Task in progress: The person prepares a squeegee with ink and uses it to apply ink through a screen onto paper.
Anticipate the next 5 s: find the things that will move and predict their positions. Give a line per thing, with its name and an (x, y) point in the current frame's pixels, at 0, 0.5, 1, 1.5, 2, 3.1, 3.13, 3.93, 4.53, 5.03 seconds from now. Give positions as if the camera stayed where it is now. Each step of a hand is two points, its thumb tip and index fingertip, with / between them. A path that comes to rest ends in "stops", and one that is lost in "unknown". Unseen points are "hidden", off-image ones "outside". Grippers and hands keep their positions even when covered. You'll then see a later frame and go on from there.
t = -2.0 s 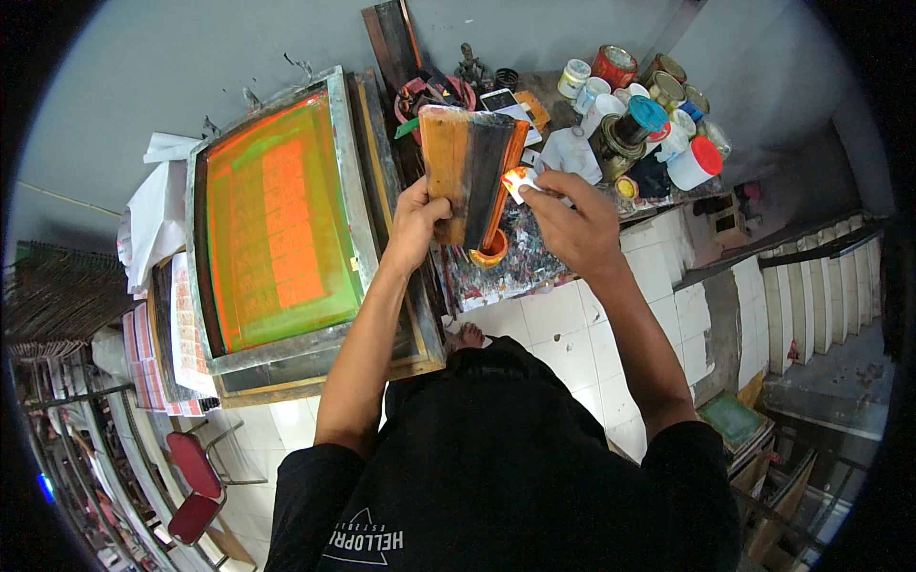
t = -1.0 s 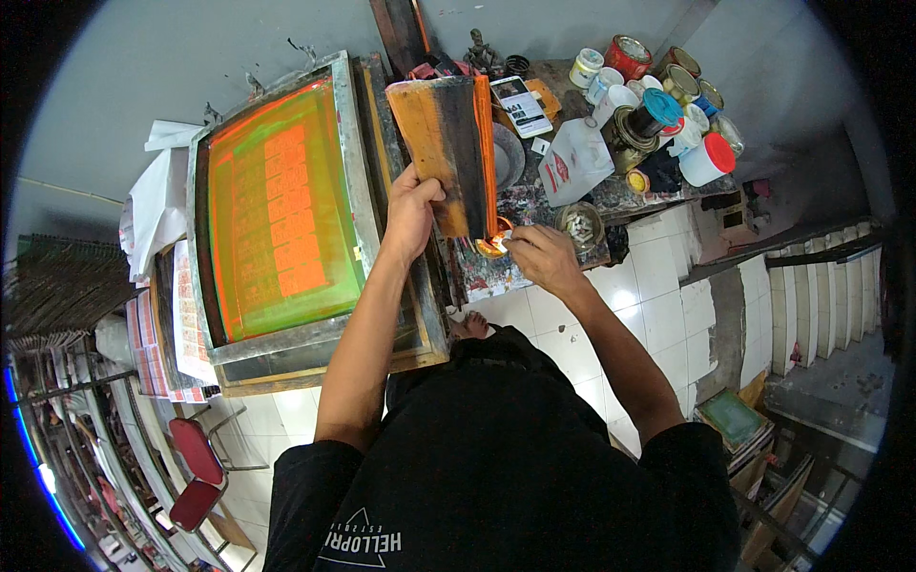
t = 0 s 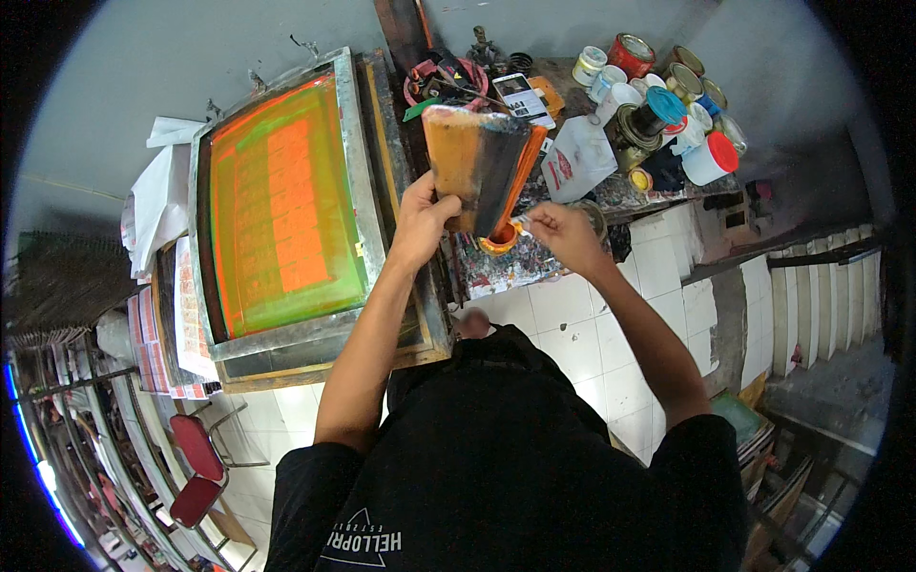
wooden squeegee: (479, 167) (462, 280) (466, 285) (466, 288) (466, 286) (439, 299) (440, 298) (449, 259) (452, 240) (428, 162)
small ink-stained card: (522, 225) (540, 233) (514, 260) (506, 229) (524, 221) (516, 230) (515, 230) (510, 261) (515, 276) (518, 223)
left hand: (458, 203)/(467, 181) (452, 249)/(461, 245) (456, 264)/(463, 249) (455, 268)/(461, 253) (457, 263)/(463, 249) (447, 267)/(451, 253) (447, 265)/(451, 253) (446, 229)/(454, 220) (450, 216)/(454, 208) (432, 210)/(433, 190)
right hand: (528, 230)/(528, 224) (548, 241)/(546, 230) (539, 268)/(527, 257) (519, 230)/(517, 225) (531, 217)/(536, 214) (525, 222)/(522, 225) (524, 222)/(522, 226) (516, 247)/(512, 249) (525, 254)/(516, 258) (526, 218)/(524, 216)

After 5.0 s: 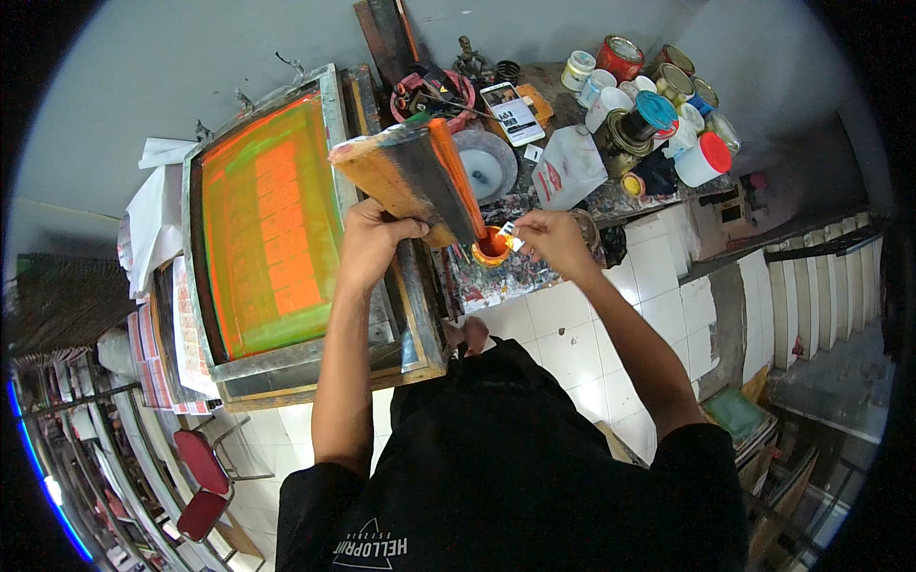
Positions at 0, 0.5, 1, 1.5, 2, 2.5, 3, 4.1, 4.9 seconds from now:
wooden squeegee: (415, 182) (454, 205) (432, 232) (420, 291) (424, 273) (407, 179) (461, 186) (185, 105) (253, 145)
small ink-stained card: (510, 236) (499, 255) (509, 262) (502, 260) (483, 305) (516, 240) (499, 255) (559, 234) (517, 295)
left hand: (421, 230)/(422, 209) (442, 236)/(449, 221) (440, 250)/(446, 229) (433, 272)/(437, 245) (432, 254)/(439, 238) (419, 235)/(420, 213) (445, 233)/(446, 215) (205, 141)/(205, 126) (258, 153)/(261, 138)
right hand: (517, 231)/(514, 229) (512, 273)/(504, 258) (524, 279)/(516, 262) (514, 253)/(509, 256) (501, 289)/(492, 296) (526, 240)/(525, 232) (515, 273)/(505, 258) (568, 231)/(566, 231) (525, 296)/(524, 301)

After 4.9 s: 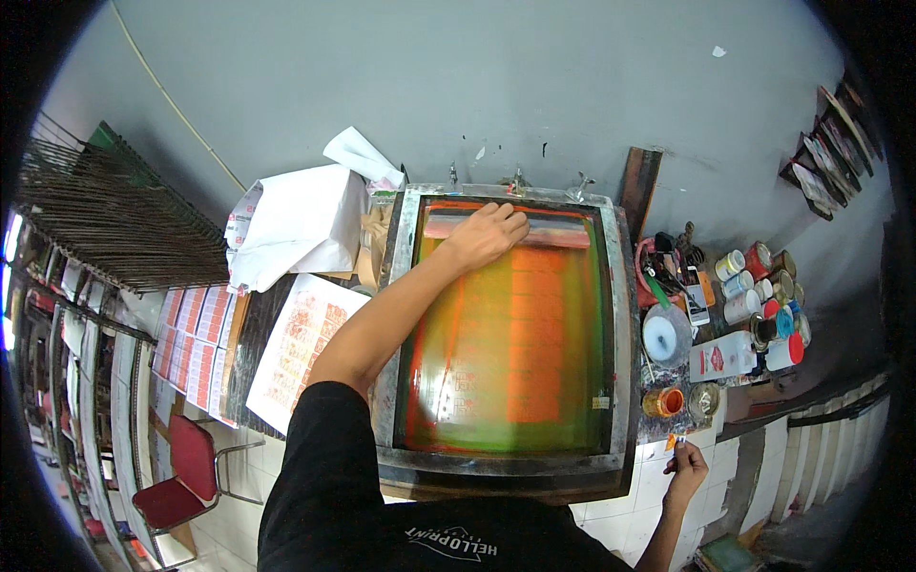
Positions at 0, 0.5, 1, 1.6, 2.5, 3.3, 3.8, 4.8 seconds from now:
wooden squeegee: (508, 229) (498, 228) (499, 211) (498, 228) (487, 367) (489, 450) (487, 422) (519, 403)
small ink-stained card: (676, 442) (677, 444) (679, 437) (680, 418) (676, 405) (677, 436) (681, 495) (689, 479)
left hand: (512, 241)/(520, 227) (504, 238)/(512, 225) (508, 223)/(502, 208) (536, 232)/(507, 222) (527, 362)/(497, 360) (526, 456)/(494, 449) (526, 434)/(481, 418) (561, 388)/(527, 387)
right hand: (683, 444)/(677, 446) (685, 446)/(679, 450) (688, 440)/(682, 442) (689, 418)/(686, 417) (685, 405)/(681, 400) (686, 439)/(682, 435) (688, 500)/(685, 495) (698, 483)/(694, 478)

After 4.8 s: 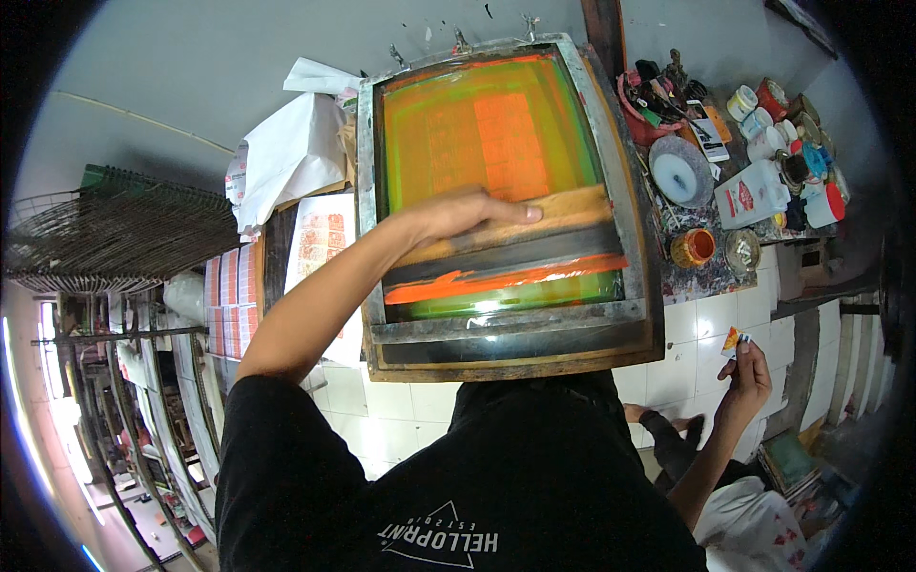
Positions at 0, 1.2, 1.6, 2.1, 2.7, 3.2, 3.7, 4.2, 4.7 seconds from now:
wooden squeegee: (501, 246) (711, 161) (706, 161) (706, 168) (705, 165) (701, 161) (701, 164) (720, 175) (716, 172)
small ink-stained card: (736, 340) (757, 188) (745, 182) (724, 212) (712, 235) (702, 244) (704, 247) (703, 258) (723, 240)
left hand: (537, 216)/(513, 231) (696, 183)/(706, 167) (692, 189)/(701, 171) (694, 196)/(703, 178) (694, 196)/(701, 174) (692, 191)/(699, 170) (691, 192)/(697, 170) (702, 200)/(705, 176) (693, 199)/(702, 179)
right hand: (746, 345)/(741, 339) (767, 204)/(768, 194) (751, 192)/(752, 185) (732, 221)/(735, 214) (719, 240)/(720, 235) (708, 252)/(709, 245) (709, 256)/(708, 248) (710, 279)/(705, 262) (728, 248)/(726, 238)

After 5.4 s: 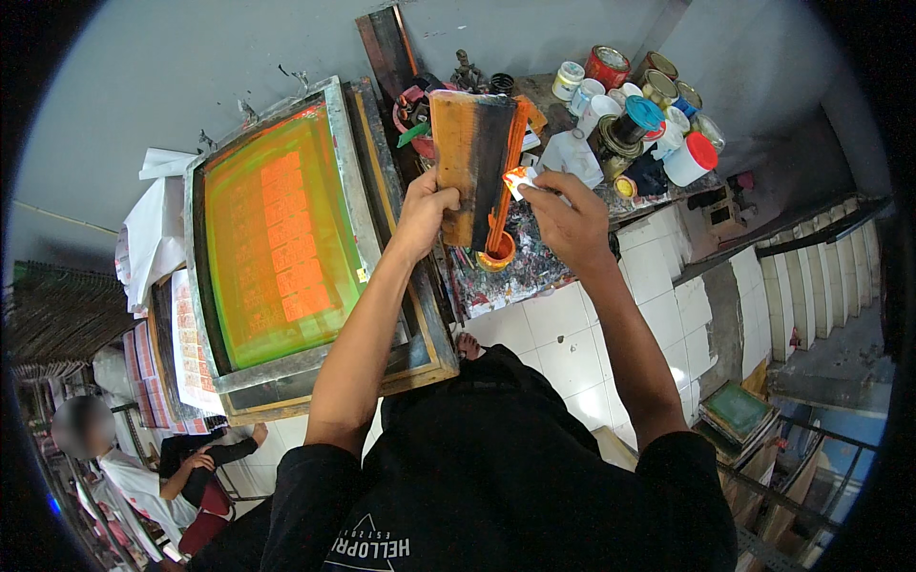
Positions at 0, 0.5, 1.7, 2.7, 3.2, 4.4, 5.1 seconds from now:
wooden squeegee: (477, 166) (469, 164) (489, 170) (456, 294) (458, 302) (389, 217) (394, 256)
small ink-stained card: (518, 182) (505, 232) (506, 264) (512, 281) (507, 244) (522, 233) (503, 233)
left hand: (456, 200)/(470, 176) (453, 197)/(464, 173) (462, 206)/(472, 182) (447, 271)/(459, 264) (453, 279)/(461, 269) (412, 250)/(401, 233) (436, 266)/(424, 250)
right hand: (534, 200)/(529, 188) (518, 249)/(512, 238) (524, 272)/(517, 264) (529, 286)/(526, 277) (520, 250)/(517, 245) (533, 233)/(531, 233) (513, 230)/(511, 232)

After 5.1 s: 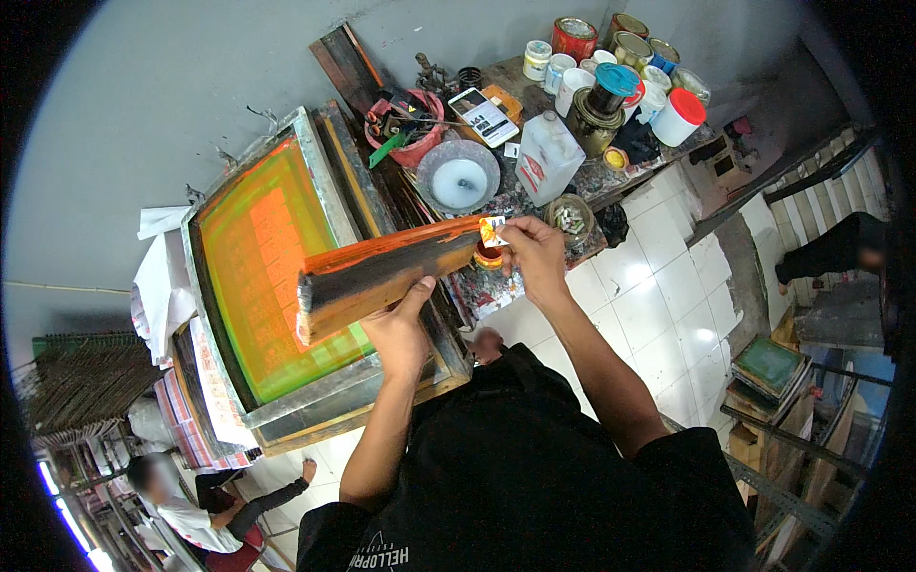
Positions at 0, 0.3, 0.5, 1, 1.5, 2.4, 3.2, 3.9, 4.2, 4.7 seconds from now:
wooden squeegee: (384, 277) (395, 280) (401, 280) (379, 262) (400, 269) (383, 249) (399, 207) (435, 206) (433, 208) (379, 277)
small ink-stained card: (492, 232) (476, 236) (471, 239) (491, 229) (466, 237) (519, 226) (510, 238) (497, 255) (501, 260) (530, 238)
left hand: (427, 280)/(412, 266) (435, 282)/(423, 271) (435, 281)/(425, 271) (422, 275)/(413, 266) (442, 276)/(437, 271) (425, 269)/(419, 261) (428, 255)/(424, 241) (442, 255)/(441, 240) (442, 255)/(440, 242) (406, 274)/(406, 256)
right hand: (501, 227)/(500, 229) (487, 234)/(485, 235) (479, 238)/(479, 237) (501, 227)/(499, 229) (475, 235)/(473, 236) (529, 224)/(527, 223) (516, 237)/(516, 233) (509, 274)/(502, 255) (514, 276)/(506, 260) (541, 238)/(538, 233)

